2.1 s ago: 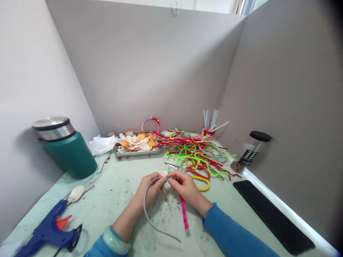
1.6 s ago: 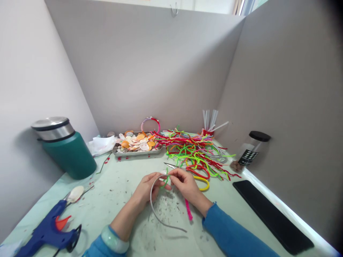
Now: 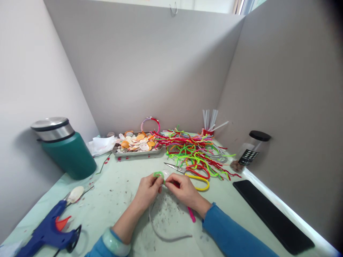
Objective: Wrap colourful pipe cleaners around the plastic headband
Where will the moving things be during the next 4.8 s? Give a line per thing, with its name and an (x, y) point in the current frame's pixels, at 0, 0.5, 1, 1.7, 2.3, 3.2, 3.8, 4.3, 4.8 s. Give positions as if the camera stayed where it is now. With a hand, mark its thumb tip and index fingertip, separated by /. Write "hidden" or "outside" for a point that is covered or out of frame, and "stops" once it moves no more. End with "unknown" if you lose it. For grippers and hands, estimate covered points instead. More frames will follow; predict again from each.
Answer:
green pipe cleaner: (159, 173) (157, 167) (159, 166) (155, 163) (148, 174) (165, 187) (161, 186) (160, 185) (150, 172)
left hand: (164, 176)/(161, 189) (162, 172)/(162, 182) (165, 181)/(172, 178) (165, 180)/(171, 179) (166, 181)/(167, 187) (165, 185)/(167, 184) (167, 181)/(166, 187) (167, 179)/(162, 191) (165, 174)/(161, 191)

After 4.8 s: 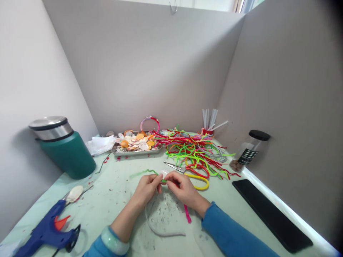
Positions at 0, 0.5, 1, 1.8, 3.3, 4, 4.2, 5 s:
green pipe cleaner: (149, 171) (151, 176) (152, 166) (136, 180) (161, 194) (146, 185) (146, 183) (146, 173)
left hand: (164, 174)/(161, 190) (163, 174)/(163, 181) (162, 179)/(168, 175) (164, 179)/(166, 180) (163, 183)/(166, 181) (166, 177)/(163, 187) (166, 176)/(163, 187) (161, 172)/(162, 180)

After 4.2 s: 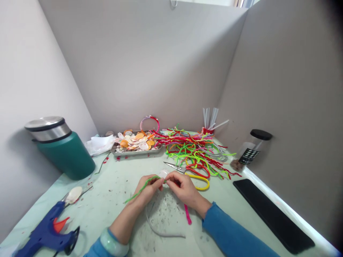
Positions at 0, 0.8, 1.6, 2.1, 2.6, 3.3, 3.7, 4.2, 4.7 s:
green pipe cleaner: (146, 184) (146, 174) (146, 171) (134, 186) (154, 201) (159, 205) (162, 194) (158, 192) (149, 174)
left hand: (166, 177)/(163, 189) (161, 173)/(162, 181) (162, 180)/(168, 177) (163, 180)/(167, 180) (166, 180)/(165, 184) (169, 181)/(166, 187) (166, 186)/(165, 186) (167, 181)/(166, 186) (166, 177)/(163, 191)

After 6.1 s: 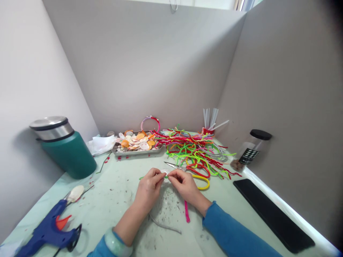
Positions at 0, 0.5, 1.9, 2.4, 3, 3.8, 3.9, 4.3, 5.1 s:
green pipe cleaner: (142, 178) (145, 175) (162, 198) (161, 194) (158, 193) (154, 173) (154, 173) (150, 166) (158, 169)
left hand: (162, 178)/(168, 175) (162, 178)/(169, 175) (167, 179)/(168, 173) (165, 183)/(167, 181) (165, 180)/(166, 182) (166, 176)/(162, 187) (164, 175)/(162, 187) (162, 175)/(162, 177) (163, 178)/(169, 177)

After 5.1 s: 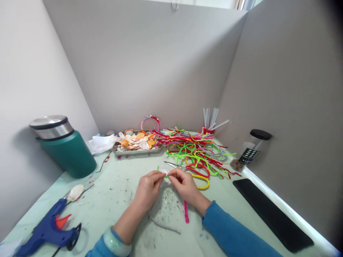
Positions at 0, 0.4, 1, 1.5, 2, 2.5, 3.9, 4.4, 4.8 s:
green pipe cleaner: (158, 168) (166, 178) (165, 194) (166, 194) (164, 188) (159, 174) (158, 164) stops
left hand: (162, 178)/(168, 176) (165, 177)/(167, 178) (167, 176)/(165, 177) (161, 181)/(165, 177) (162, 179)/(166, 179) (165, 177)/(163, 185) (161, 177)/(167, 174) stops

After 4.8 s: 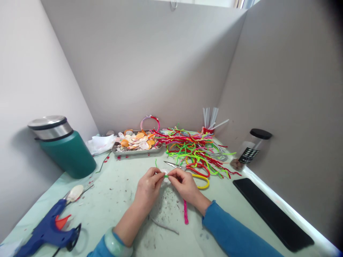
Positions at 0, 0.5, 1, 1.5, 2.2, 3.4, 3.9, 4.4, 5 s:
partly wrapped plastic headband: (166, 176) (166, 176) (166, 176) (165, 176) (166, 177) (173, 186) (166, 179) stops
green pipe cleaner: (156, 163) (166, 177) (165, 191) (165, 189) (159, 175) (172, 178) (165, 172) (162, 168) (159, 167)
left hand: (162, 176)/(167, 174) (163, 177)/(166, 178) (166, 177)/(165, 177) (161, 181)/(167, 177) (164, 178)/(163, 185) (170, 187)/(171, 192) (165, 179)/(167, 186) (163, 176)/(164, 179) (162, 178)/(168, 175)

